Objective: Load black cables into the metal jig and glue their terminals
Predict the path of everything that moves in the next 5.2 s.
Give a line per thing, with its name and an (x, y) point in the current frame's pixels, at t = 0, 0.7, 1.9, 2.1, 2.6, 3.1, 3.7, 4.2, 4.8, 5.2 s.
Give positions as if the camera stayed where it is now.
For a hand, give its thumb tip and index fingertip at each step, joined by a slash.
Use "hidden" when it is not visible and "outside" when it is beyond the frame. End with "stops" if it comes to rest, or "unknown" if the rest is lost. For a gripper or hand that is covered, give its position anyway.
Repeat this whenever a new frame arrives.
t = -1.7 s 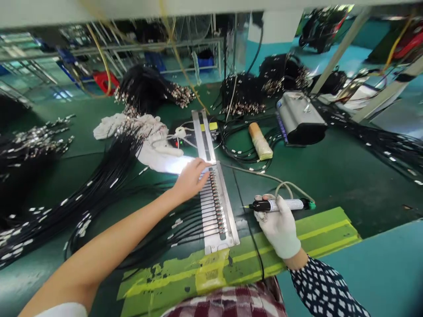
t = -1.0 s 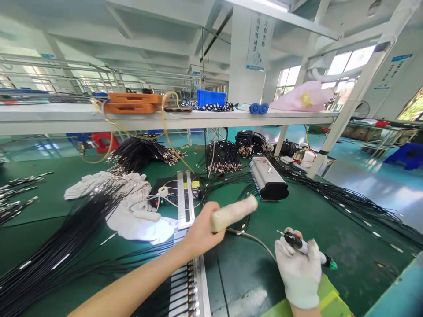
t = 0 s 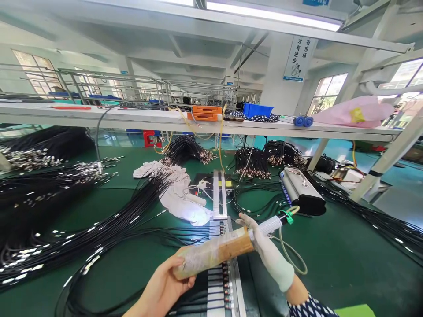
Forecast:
glue syringe with green cap: (266, 228) (258, 196) (257, 191) stops
tape-wrapped cardboard sleeve: (213, 254) (254, 233) (266, 210) stops
grooved metal jig: (223, 277) (223, 277) (223, 277) (223, 277) (223, 269) (221, 262) (243, 257) (383, 288) (376, 225) (339, 194)
slotted metal cover plate: (220, 194) (220, 194) (205, 198) (221, 259) (225, 267) (223, 259) (247, 254) (383, 291) (373, 234) hidden
looped bundle of black cables: (126, 269) (126, 269) (126, 269) (126, 269) (126, 269) (126, 269) outside (279, 296) (323, 257) (323, 257)
left hand: (186, 258)/(192, 247) (215, 270)/(219, 254) (204, 255)/(204, 236) (206, 258)/(205, 238) outside outside/(200, 310) unknown
right hand: (256, 222)/(241, 215) (247, 221)/(249, 217) (221, 192)/(222, 188) (225, 313)/(222, 299) (242, 305)/(239, 290) (249, 270)/(232, 272) (269, 277)/(262, 272) outside (399, 249)/(415, 263) (316, 181)/(323, 181)

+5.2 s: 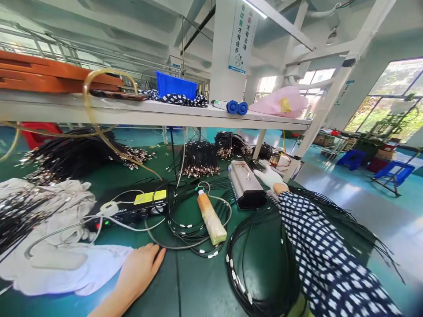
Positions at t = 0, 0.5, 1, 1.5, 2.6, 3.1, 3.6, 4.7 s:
tape-wrapped cardboard sleeve: (211, 219) (211, 219) (211, 219) (211, 219) (211, 219) (213, 246) hidden (156, 314)
silver UV curing lamp: (247, 184) (269, 178) (295, 204) (282, 197) stops
grooved metal jig: hidden (241, 190) (241, 190) (241, 190) (273, 197) (250, 249) outside outside
slotted metal cover plate: hidden (243, 189) (243, 189) (243, 189) (275, 195) (251, 246) outside (81, 292)
looped bundle of black cables: (195, 220) (195, 220) (195, 220) (195, 220) (205, 234) outside outside hidden
left hand: (165, 248)/(160, 260) (164, 248)/(159, 259) (164, 249)/(157, 262) (164, 248)/(158, 260) (162, 247)/(162, 254) (197, 256)/(208, 241) outside unknown
right hand: (259, 172)/(265, 170) (275, 163)/(277, 162) (298, 186)/(301, 187) (258, 190)/(268, 178) (267, 215)/(270, 208) unknown

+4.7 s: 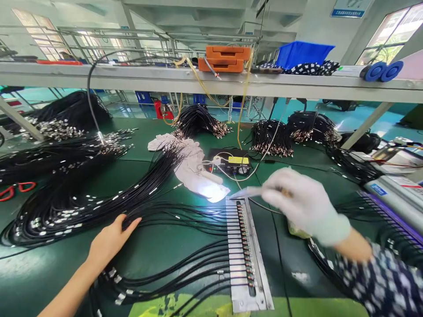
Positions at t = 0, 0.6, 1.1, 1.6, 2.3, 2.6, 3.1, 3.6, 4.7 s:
slotted metal cover plate: (248, 193) (240, 173) stops
looped bundle of black cables: hidden hidden (158, 246) (158, 262) (156, 259) (146, 273) (142, 270) (142, 265) (137, 264)
right hand: (266, 187)/(269, 190) (240, 141)/(243, 141) (255, 171)/(257, 167) (253, 212)/(251, 211) (252, 215)/(250, 202) (252, 215)/(249, 202) (252, 215)/(248, 203) stops

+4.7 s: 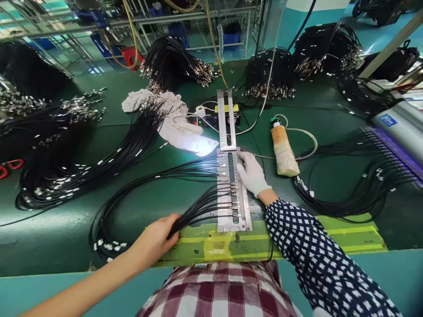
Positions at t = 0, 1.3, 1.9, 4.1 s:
looped bundle of black cables: (145, 211) (144, 203) (140, 196) hidden
left hand: (176, 229)/(180, 223) (181, 210)/(180, 210) (180, 198)/(169, 207) (197, 179)/(193, 182)

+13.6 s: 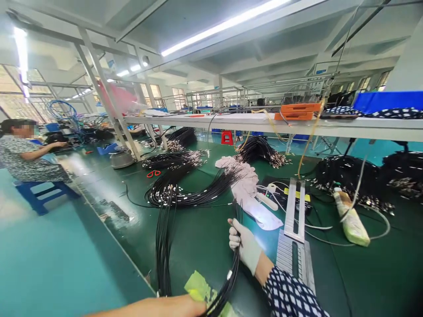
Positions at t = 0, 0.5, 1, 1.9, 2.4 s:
bundle of black cables with metal terminals: (198, 304) outside (192, 309) (203, 263) (209, 261)
right hand: (233, 214)/(230, 222) (289, 250)/(282, 266) outside (310, 254)/(304, 250) (308, 266)/(305, 254)

